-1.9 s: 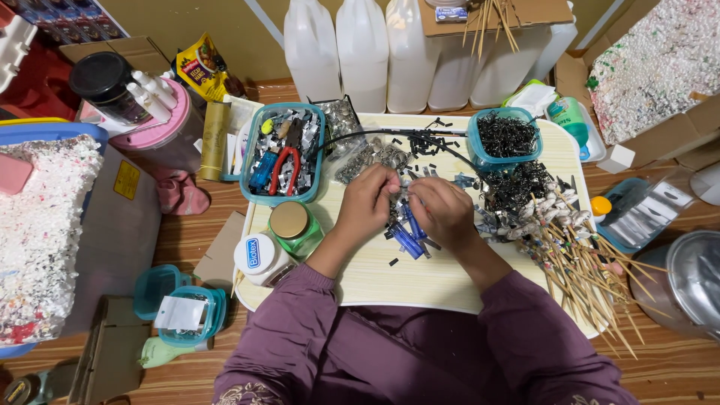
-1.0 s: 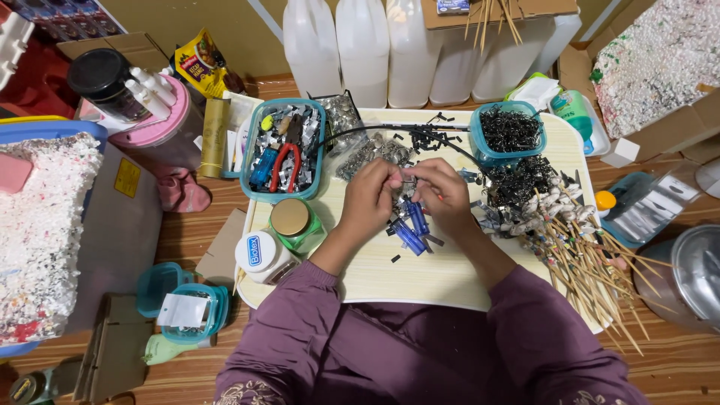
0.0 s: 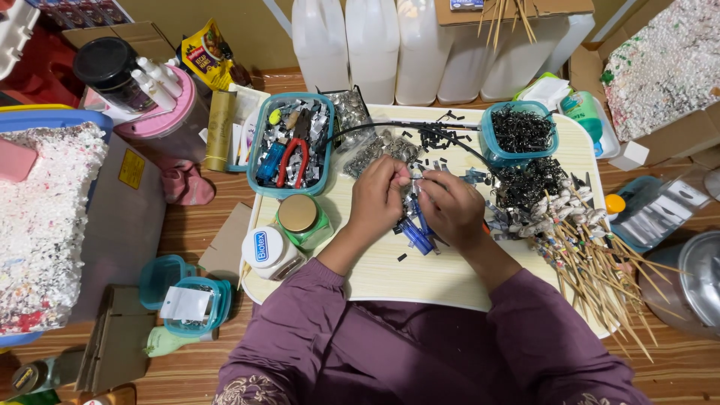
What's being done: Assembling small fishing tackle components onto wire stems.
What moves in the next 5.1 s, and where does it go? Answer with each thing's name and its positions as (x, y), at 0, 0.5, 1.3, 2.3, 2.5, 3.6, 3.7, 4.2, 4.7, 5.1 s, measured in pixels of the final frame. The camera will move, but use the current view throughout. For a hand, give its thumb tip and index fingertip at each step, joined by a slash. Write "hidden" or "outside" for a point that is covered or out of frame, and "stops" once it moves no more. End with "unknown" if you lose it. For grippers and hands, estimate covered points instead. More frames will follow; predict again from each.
wire stem with tackle parts: (414, 178) (416, 184) (415, 189) (419, 184) (418, 183) (420, 188) (421, 187) (414, 182) (418, 182) (445, 156)
left hand: (407, 174)/(405, 179) (412, 178)/(409, 185) (411, 184)/(410, 191) (412, 176)/(410, 182) (415, 178)/(410, 182) (413, 182)/(413, 188) (414, 184)/(416, 188) (410, 174)/(411, 181) (414, 175)/(412, 179) (446, 150)/(445, 150)
right hand: (421, 186)/(419, 180) (427, 185)/(425, 183) (450, 152)/(433, 163) (421, 184)/(420, 183) (424, 184)/(423, 186) (424, 185)/(424, 199) (424, 185)/(429, 199) (437, 170)/(434, 190) (462, 165)/(459, 162) (451, 165)/(450, 162)

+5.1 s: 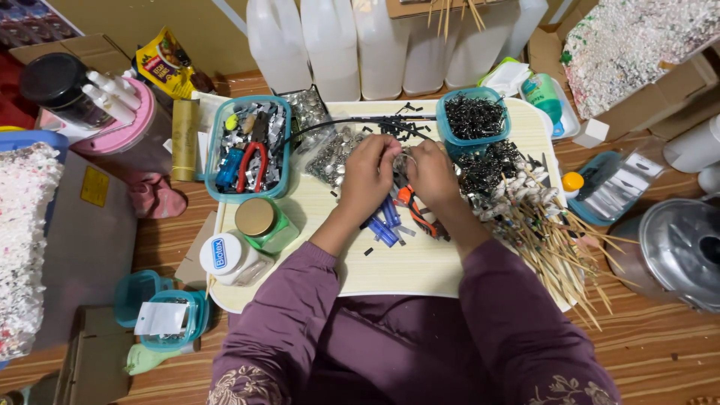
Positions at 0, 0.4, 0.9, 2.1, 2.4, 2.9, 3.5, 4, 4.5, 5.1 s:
dark blue lighter: (390, 213) (390, 213) (390, 213) (390, 213) (390, 213) (390, 213) (390, 213) (385, 191) (400, 172) (406, 181)
wire stem with tackle parts: (403, 152) (402, 150) (400, 147) (407, 144) (407, 146) (405, 147) (385, 142) (385, 146) (391, 148) (400, 151)
left hand: (399, 147)/(398, 147) (407, 151)/(409, 145) (393, 146)/(397, 141) (396, 147)/(400, 140) (395, 147)/(398, 141) (394, 147)/(397, 142) (380, 142)/(381, 138) (380, 143)/(382, 137) (384, 148)/(383, 142) (391, 150)/(393, 145)
right hand: (412, 161)/(411, 157) (406, 159)/(410, 159) (404, 153)/(402, 146) (417, 143)/(418, 137) (416, 146)/(414, 141) (413, 148)/(412, 144) (382, 191)/(399, 195) (380, 199)/(398, 194) (402, 166)/(396, 158) (415, 156)/(395, 188)

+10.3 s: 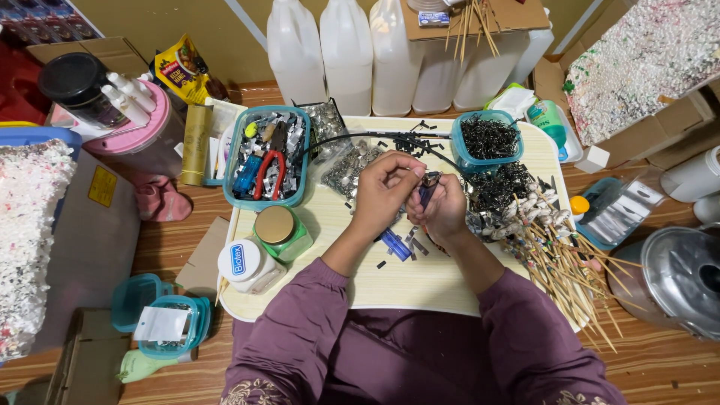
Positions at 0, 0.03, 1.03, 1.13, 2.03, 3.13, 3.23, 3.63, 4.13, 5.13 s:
orange-handled pliers: hidden hidden hidden hidden (399, 182) (415, 196) (418, 187) (414, 177) (399, 186) (403, 182)
dark blue lighter: (428, 189) (427, 189) (428, 189) (428, 189) (409, 176) (398, 224) stops
wire stem with tackle parts: (428, 172) (427, 172) (425, 171) (424, 171) (387, 148) (392, 154) (392, 151) (377, 142) (368, 137) (381, 143)
left hand: (420, 170)/(422, 166) (420, 170)/(422, 166) (419, 169)/(422, 165) (419, 168)/(422, 165) (380, 150)/(384, 144) (384, 151)/(386, 149) (383, 149)/(385, 146) (366, 143)/(370, 139) (358, 138)/(361, 135) (371, 144)/(374, 141)
right hand: (439, 174)/(414, 198) (439, 174)/(415, 199) (439, 172)/(415, 198) (439, 172)/(415, 198) (408, 180)/(407, 167) (414, 204)/(429, 211) (423, 199)/(424, 203) (401, 190)/(410, 214) (392, 198)/(398, 212) (397, 194)/(404, 214)

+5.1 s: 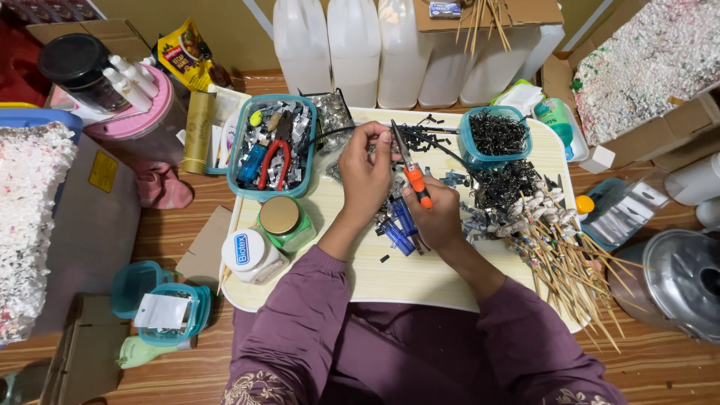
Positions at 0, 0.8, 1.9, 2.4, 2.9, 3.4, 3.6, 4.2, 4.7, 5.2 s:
orange-handled pliers: (414, 175) (417, 176) (417, 178) (424, 168) (421, 176) (433, 181) stops
left hand: (383, 135)/(386, 132) (384, 135)/(387, 132) (388, 136)/(389, 133) (380, 134)/(382, 130) (396, 139)/(398, 137) (420, 151)/(422, 149) (438, 169)/(439, 164) (478, 168)/(484, 161) (385, 184)/(387, 184) (386, 211)/(387, 201)
right hand: (406, 188)/(413, 208) (404, 188)/(407, 209) (407, 187)/(407, 203) (423, 185)/(434, 192) (414, 202)/(431, 190) (487, 153)/(485, 144) (517, 152)/(520, 141) (541, 155)/(541, 146) (416, 182)/(410, 182) (402, 206)/(405, 192)

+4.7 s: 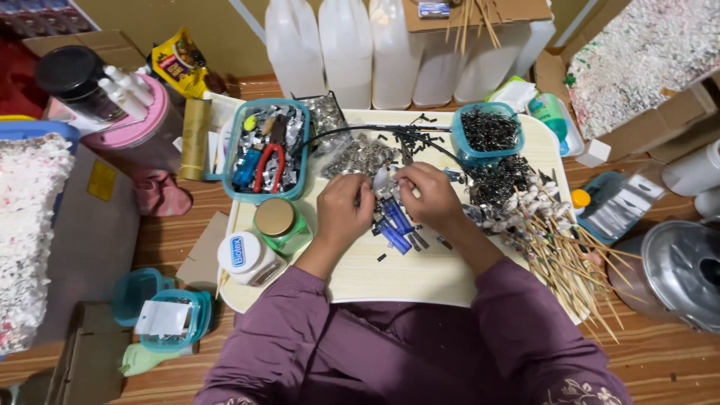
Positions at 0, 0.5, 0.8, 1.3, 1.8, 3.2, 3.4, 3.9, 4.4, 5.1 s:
left hand: (368, 184)/(370, 184) (372, 211)/(373, 201) (370, 215)/(374, 203) (373, 206)/(377, 202) (376, 193)/(378, 191) (381, 198)/(386, 191) (383, 195)/(387, 187) (376, 195)/(384, 186) (389, 196)/(388, 189) (392, 192)/(391, 186)
right hand: (400, 181)/(394, 181) (389, 205)/(391, 191) (391, 211)/(390, 201) (388, 210)/(387, 201) (401, 199)/(400, 205) (402, 194)/(400, 194) (408, 192)/(407, 194) (416, 189)/(412, 194) (403, 191)/(397, 190) (401, 190)/(397, 190)

